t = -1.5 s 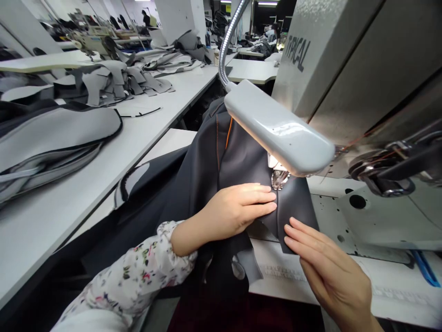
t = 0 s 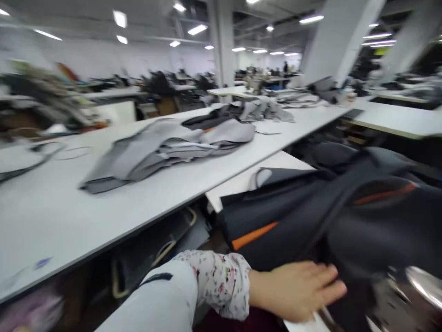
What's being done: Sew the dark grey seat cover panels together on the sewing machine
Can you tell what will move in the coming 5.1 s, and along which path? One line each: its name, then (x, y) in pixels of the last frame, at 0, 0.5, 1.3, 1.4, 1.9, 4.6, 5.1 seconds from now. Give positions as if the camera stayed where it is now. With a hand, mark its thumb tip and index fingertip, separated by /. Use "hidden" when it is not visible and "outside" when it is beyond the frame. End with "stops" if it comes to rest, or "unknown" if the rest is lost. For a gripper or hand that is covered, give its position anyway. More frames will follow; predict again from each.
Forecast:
dark grey seat cover with orange trim: (345, 217) (300, 203) (330, 212) (349, 219) (353, 229) hidden hidden
light and dark grey seat cover with orange stripe: (176, 143) (158, 139) (184, 160) (206, 174) (232, 182) (368, 268) (368, 263)
left hand: (322, 315)/(343, 287) (210, 150)/(209, 141) (220, 211)/(219, 219) (231, 244)/(224, 248) (242, 224)/(245, 212) outside outside

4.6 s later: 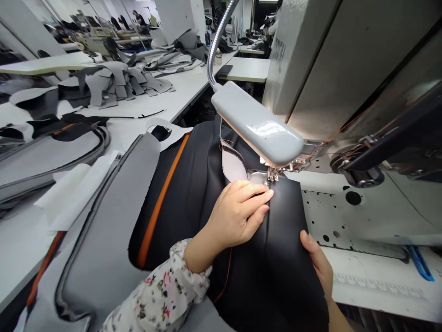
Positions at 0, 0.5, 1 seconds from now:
left hand: (266, 206)/(276, 195) (267, 208)/(276, 196) (273, 218)/(278, 199)

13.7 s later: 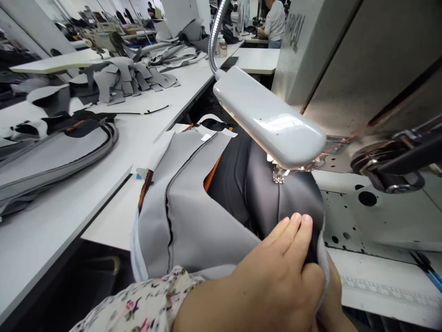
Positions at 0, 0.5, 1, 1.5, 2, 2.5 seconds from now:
light and dark grey seat cover with orange stripe: (224, 203) (221, 196) (215, 189) (214, 187) (212, 181) (210, 185)
left hand: (316, 294)/(304, 273) (313, 278)/(308, 245) (310, 259)/(298, 220) (312, 265)/(302, 230) (313, 237)/(304, 212) (306, 260)/(295, 239)

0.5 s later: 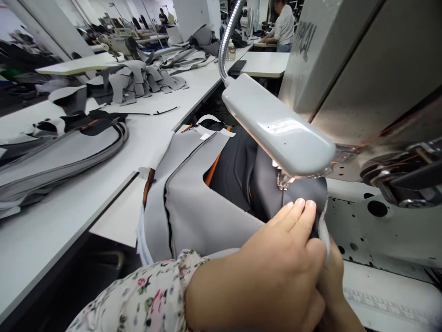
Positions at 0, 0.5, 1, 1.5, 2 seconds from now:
light and dark grey seat cover with orange stripe: (224, 198) (219, 191) (218, 189) (216, 183) (214, 187)
left hand: (317, 289)/(312, 255) (314, 269)/(303, 228) (316, 276)/(306, 239) (318, 246)/(308, 219) (309, 270)/(299, 247)

